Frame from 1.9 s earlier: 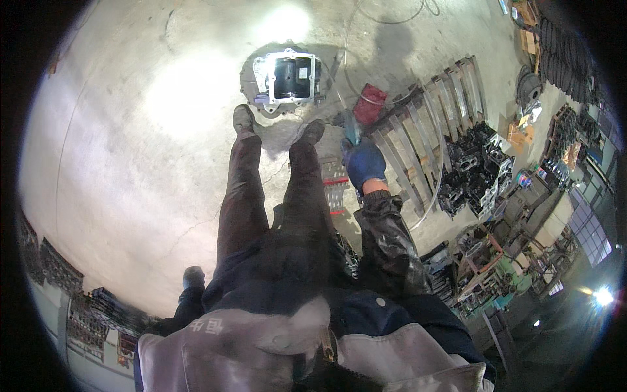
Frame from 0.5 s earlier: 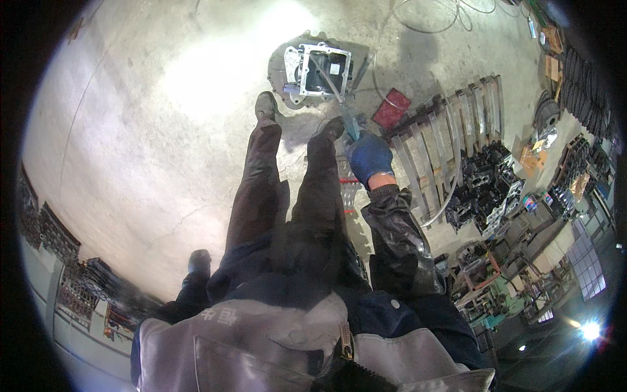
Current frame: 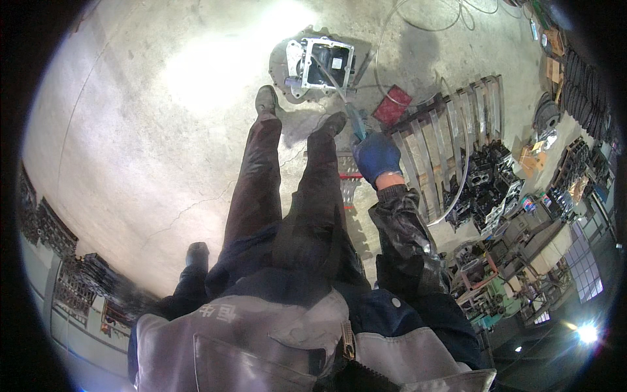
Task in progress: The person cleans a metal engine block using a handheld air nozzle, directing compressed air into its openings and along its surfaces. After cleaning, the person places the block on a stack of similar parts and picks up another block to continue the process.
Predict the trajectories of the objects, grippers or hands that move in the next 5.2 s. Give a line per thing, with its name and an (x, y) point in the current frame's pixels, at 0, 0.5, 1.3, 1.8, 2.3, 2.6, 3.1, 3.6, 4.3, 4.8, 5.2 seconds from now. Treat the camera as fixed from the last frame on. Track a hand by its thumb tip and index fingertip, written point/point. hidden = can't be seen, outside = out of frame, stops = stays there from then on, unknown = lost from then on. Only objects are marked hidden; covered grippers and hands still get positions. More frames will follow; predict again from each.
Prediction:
green air blow gun with long metal nozzle: (355, 120) (354, 132) (345, 153) (344, 155) (344, 155) (346, 154) (345, 153) (345, 133) (355, 161) stops
left hand: (206, 251)/(204, 253) (202, 244)/(206, 248) (200, 242)/(204, 248) stops
right hand: (352, 139)/(366, 145) (352, 147)/(363, 156) (346, 171)/(356, 175) (343, 173)/(352, 178) (342, 173)/(351, 178) (345, 173)/(354, 178) (343, 171)/(352, 176) (344, 150)/(352, 156) (351, 177)/(357, 184) stops

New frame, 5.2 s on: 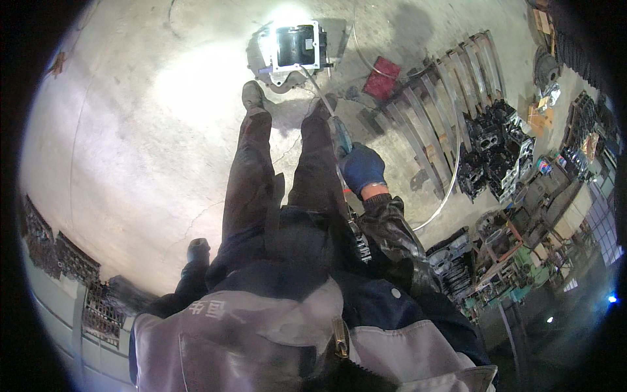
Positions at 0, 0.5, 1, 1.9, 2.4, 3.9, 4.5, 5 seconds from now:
green air blow gun with long metal nozzle: (339, 130) (353, 133) (351, 136) (353, 117) (352, 133) (344, 92) (329, 65) (316, 66)
left hand: (204, 240)/(207, 246) (196, 235)/(199, 239) (196, 235)/(197, 238) (201, 243)/(201, 246) (201, 241)/(202, 246) (209, 247)/(208, 249) (217, 256)/(218, 259) (218, 257)/(218, 256)
right hand: (338, 150)/(348, 155) (350, 151)/(359, 158) (350, 153)/(357, 159) (352, 134)/(360, 139) (352, 151)/(361, 156) (347, 108)/(353, 112) (330, 74)/(336, 76) (300, 81)/(301, 87)

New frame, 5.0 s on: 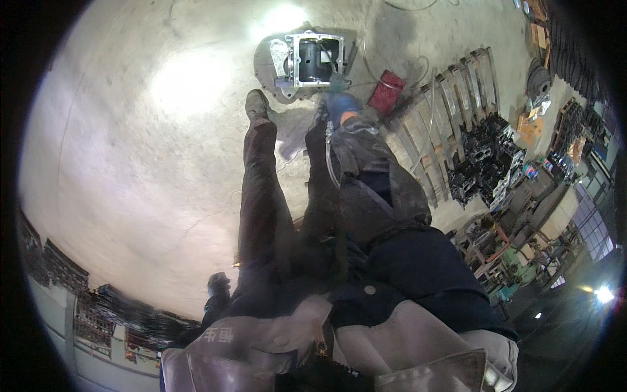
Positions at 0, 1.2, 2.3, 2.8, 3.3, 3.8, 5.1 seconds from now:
green air blow gun with long metal nozzle: (336, 83) (313, 119) (275, 104) (259, 107) (269, 103) (272, 102) (259, 103)
cast metal engine block housing: (307, 62) (307, 62) (302, 67) (301, 68) (294, 58) stops
left hand: (224, 274)/(223, 273) (261, 60)/(259, 54) (292, 38)/(292, 37) (302, 31)/(303, 28) (292, 35)/(295, 33) (290, 36)/(291, 34) (301, 32)/(301, 28)
right hand: (319, 98)/(318, 104) (304, 130)/(303, 139) (264, 113)/(256, 121) (246, 117)/(238, 122) (259, 110)/(252, 117) (262, 109)/(253, 114) (244, 112)/(241, 116)

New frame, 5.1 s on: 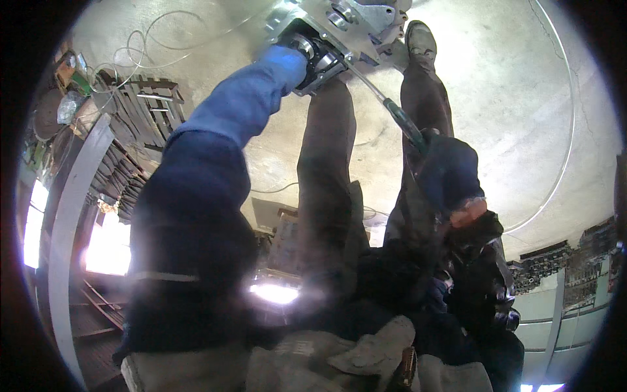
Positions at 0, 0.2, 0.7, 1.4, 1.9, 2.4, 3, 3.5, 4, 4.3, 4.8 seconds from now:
green air blow gun with long metal nozzle: (401, 119) (394, 111) (391, 108) (368, 90) (345, 114) (371, 114) (394, 110) (377, 124) (380, 134) (379, 129) (394, 157)
left hand: (298, 68)/(296, 66) (314, 53)/(310, 50) (309, 58)/(306, 52) (291, 51)/(283, 45) (278, 80)/(277, 75) (312, 46)/(308, 42) (316, 60)/(314, 58) (280, 69)/(282, 59) (275, 73)/(283, 65) (280, 67)/(279, 66) (294, 91)/(301, 76)
right hand: (416, 147)/(423, 145) (405, 139)/(415, 141) (399, 131)/(410, 134) (380, 117)/(384, 118) (349, 136)/(357, 144) (372, 136)/(380, 144) (400, 140)/(411, 143) (381, 150)/(393, 153) (378, 157)/(388, 158) (378, 150)/(389, 152) (399, 184)/(406, 180)

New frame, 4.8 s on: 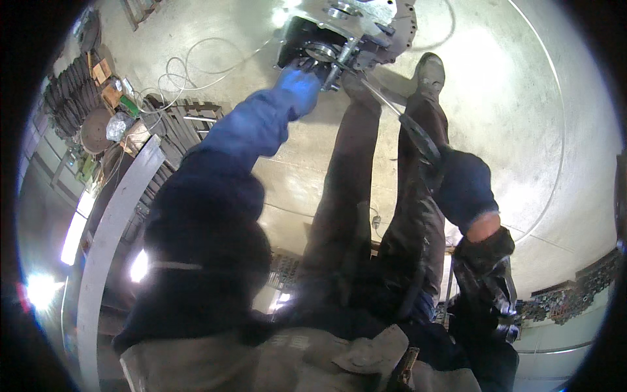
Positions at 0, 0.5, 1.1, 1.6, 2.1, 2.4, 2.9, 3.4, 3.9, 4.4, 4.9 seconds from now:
green air blow gun with long metal nozzle: (416, 135) (405, 137) (396, 123) (441, 158) (480, 119) (479, 68) (502, 13) (493, 4) (523, 35) (369, 1) (350, 7)
left hand: (314, 91)/(320, 77) (293, 79)/(302, 70) (280, 78)/(270, 73) (303, 69)/(301, 68) (298, 115)/(300, 108) (328, 84)/(316, 72) (366, 53)/(351, 56) (365, 45)/(354, 46) (350, 145)/(344, 141) (398, 224)/(396, 219) (406, 223)/(405, 218)
right hand: (426, 166)/(435, 162) (417, 166)/(428, 165) (402, 148)/(418, 150) (440, 191)/(450, 183) (474, 149)/(488, 150) (483, 100)/(501, 104) (518, 42)/(530, 48) (507, 30)/(525, 35) (530, 67)/(527, 52) (399, 14)/outside (369, 15)/outside

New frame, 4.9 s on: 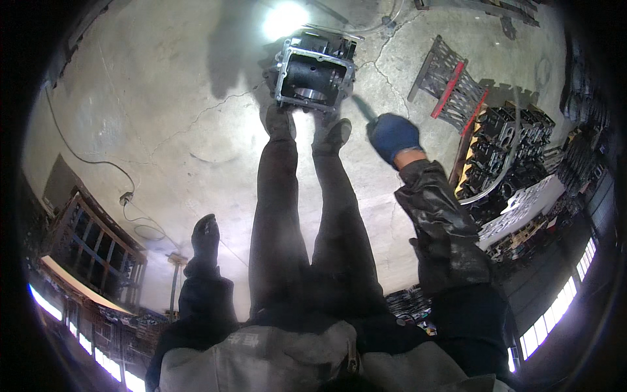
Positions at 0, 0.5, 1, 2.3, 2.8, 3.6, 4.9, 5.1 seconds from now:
green air blow gun with long metal nozzle: (364, 110) (416, 135) (463, 92) (418, 8) (407, 15) (398, 25) stops
cast metal engine block housing: (315, 73) (315, 73) (315, 73) (312, 71) (319, 67) (319, 66) (324, 66) (325, 65)
left hand: (212, 222)/(210, 218) (226, 180)/(222, 173) (333, 155)/(325, 150) (329, 65)/(321, 77) (330, 70)/(317, 76) (310, 68)/(302, 60) (311, 66)/(304, 55) (316, 65)/(308, 53)
right hand: (367, 127)/(380, 131) (415, 153)/(423, 153) (464, 112)/(466, 103) (429, 17)/(421, 14) (414, 23)/(405, 20) (407, 34)/(402, 27) stops

